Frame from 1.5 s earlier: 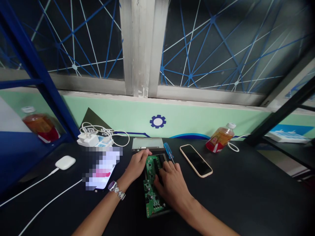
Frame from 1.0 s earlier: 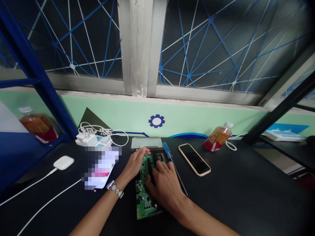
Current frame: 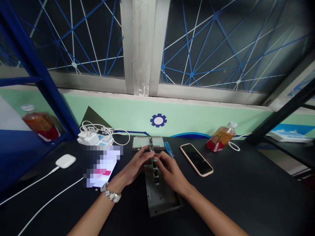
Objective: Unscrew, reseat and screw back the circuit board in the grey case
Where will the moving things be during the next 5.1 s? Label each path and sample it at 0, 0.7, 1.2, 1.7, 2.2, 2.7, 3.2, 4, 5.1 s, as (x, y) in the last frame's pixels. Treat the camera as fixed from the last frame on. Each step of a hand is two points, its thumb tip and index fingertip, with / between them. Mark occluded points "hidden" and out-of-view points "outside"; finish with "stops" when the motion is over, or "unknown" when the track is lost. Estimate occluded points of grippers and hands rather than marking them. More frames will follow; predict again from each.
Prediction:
green circuit board: (154, 164) (158, 158) (155, 159) (162, 167) (157, 159) (153, 152) (155, 170) (154, 170) (158, 154)
left hand: (153, 153)/(156, 148) (147, 150)/(150, 141) (145, 152)/(146, 137) (159, 163)/(157, 155) (149, 153)/(149, 156) (139, 144)/(143, 153) (147, 162)/(149, 150) (150, 166)/(154, 152) (141, 148)/(145, 155)
right hand: (157, 158)/(156, 165) (167, 157)/(166, 161) (164, 157)/(158, 157) (162, 161)/(154, 159) (165, 156)/(161, 156) (168, 156)/(167, 152) (173, 162)/(170, 162) (160, 174)/(162, 171) (173, 153)/(165, 158)

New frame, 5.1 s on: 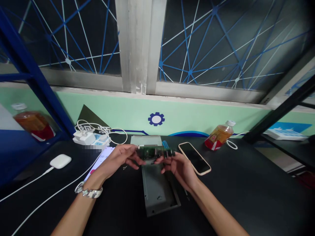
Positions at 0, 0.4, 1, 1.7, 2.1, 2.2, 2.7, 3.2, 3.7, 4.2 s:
green circuit board: (155, 154) (152, 163) (157, 166) (154, 154) (154, 161) (152, 164) (152, 159) (154, 158) (154, 152) (153, 149)
left hand: (138, 147)/(142, 154) (147, 152)/(143, 141) (156, 158)/(156, 145) (141, 151)/(145, 145) (147, 169)/(159, 168) (148, 176)/(162, 173) (150, 168)/(143, 135) (145, 160)/(136, 130) (146, 155)/(144, 149) (138, 147)/(140, 145)
right hand: (170, 153)/(162, 157) (159, 164)/(158, 159) (157, 177)/(158, 149) (166, 155)/(160, 147) (165, 158)/(159, 147) (164, 159)/(158, 148) (171, 152)/(164, 154) (163, 167)/(166, 167) (165, 156)/(170, 163) (163, 157)/(163, 160)

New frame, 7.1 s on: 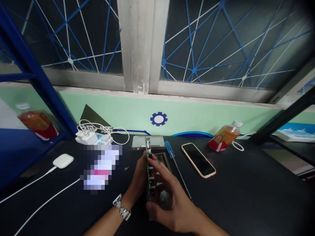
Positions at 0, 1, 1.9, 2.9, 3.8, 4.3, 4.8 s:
green circuit board: (150, 172) (159, 164) (156, 175) (156, 157) (155, 164) (159, 168) (155, 163)
right hand: (152, 208)/(153, 161) (158, 173)/(151, 155) (167, 163)/(160, 152) (166, 160)/(170, 166) (171, 170)/(160, 153) (159, 183)/(161, 149) (163, 166)/(164, 145)

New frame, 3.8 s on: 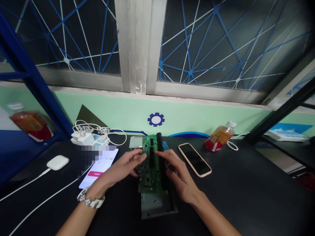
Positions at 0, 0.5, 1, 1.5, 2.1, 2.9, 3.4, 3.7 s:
green circuit board: (152, 164) (156, 167) (152, 163) (158, 165) (158, 165) (149, 173) (153, 184) (152, 187)
left hand: (145, 155)/(147, 151) (152, 157)/(159, 152) (148, 158)/(151, 144) (164, 184)/(163, 151) (160, 175)/(160, 149) (145, 153)/(148, 150) (148, 158)/(146, 153) (149, 162)/(147, 158)
right hand: (168, 170)/(157, 153) (155, 183)/(158, 148) (160, 165)/(161, 145) (159, 168)/(159, 146) (158, 166)/(158, 147) (162, 173)/(157, 156) (162, 175)/(163, 154) (163, 176)/(163, 155)

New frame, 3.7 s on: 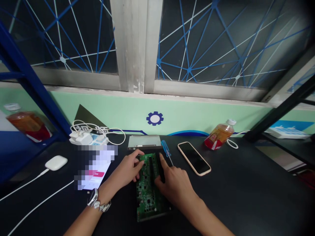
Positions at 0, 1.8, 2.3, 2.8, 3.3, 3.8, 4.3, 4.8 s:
grey metal case: (156, 187) (156, 187) (152, 189) (152, 188) (152, 185) (152, 184) (150, 184) (147, 186)
left hand: (147, 162)/(146, 158) (145, 161)/(147, 159) (143, 158)/(146, 158) (130, 157)/(131, 160) (123, 167)/(124, 165) (125, 164)/(127, 166) (138, 162)/(141, 164) (142, 163)/(149, 161)
right hand: (161, 176)/(162, 154) (153, 179)/(155, 182) (156, 179)/(159, 183) (167, 183)/(167, 168) (166, 180)/(165, 171) (167, 186)/(165, 163) (167, 187)/(163, 163) (160, 177)/(162, 161)

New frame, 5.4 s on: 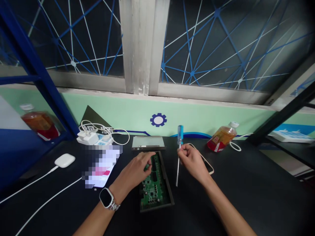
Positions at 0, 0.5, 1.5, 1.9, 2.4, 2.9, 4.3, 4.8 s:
blue-handled screwdriver: (180, 148) (186, 147) (162, 140) (160, 132) (163, 133) (164, 134) (161, 135) (158, 133)
left hand: (147, 166)/(156, 154) (148, 168)/(156, 156) (148, 163)/(156, 152) (147, 157)/(152, 150) (148, 158)/(152, 154) (150, 157)/(153, 154) (160, 150)/(157, 152) (159, 150)/(161, 150)
right hand: (177, 150)/(178, 154) (178, 150)/(175, 153) (160, 147)/(158, 147) (158, 137)/(155, 141) (162, 136)/(159, 141) (160, 138)/(159, 141) (157, 142)/(155, 141) (158, 141)/(154, 139)

